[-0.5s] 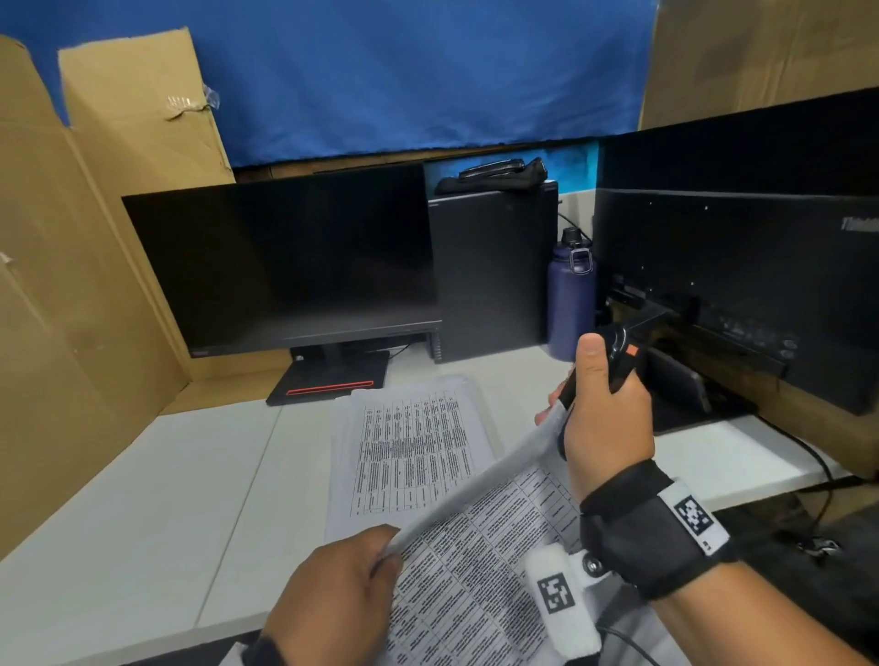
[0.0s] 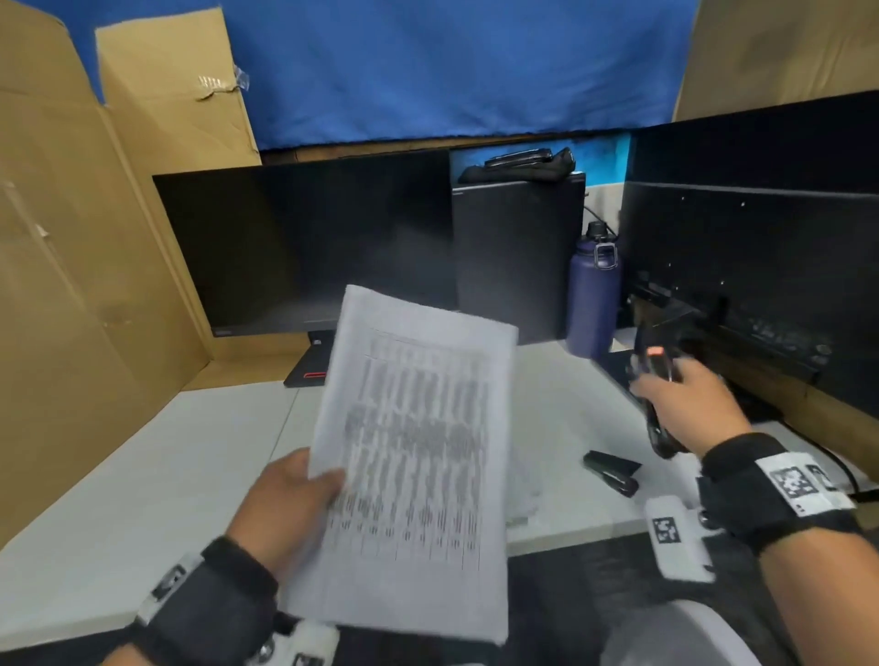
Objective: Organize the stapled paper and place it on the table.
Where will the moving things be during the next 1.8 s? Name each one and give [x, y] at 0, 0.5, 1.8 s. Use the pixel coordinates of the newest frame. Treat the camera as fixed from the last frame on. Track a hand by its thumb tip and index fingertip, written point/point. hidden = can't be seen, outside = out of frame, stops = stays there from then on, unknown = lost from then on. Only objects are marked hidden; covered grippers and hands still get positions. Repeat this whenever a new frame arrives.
stapled printed sheets: [412, 460] [427, 441] [422, 441]
black stapler with orange tab: [659, 398] [634, 435] hidden
left hand: [346, 475]/[356, 472] [370, 446]/[357, 429] [362, 524]/[359, 497]
right hand: [633, 384]/[639, 385] [623, 429]/[658, 451] [553, 436]/[592, 430]

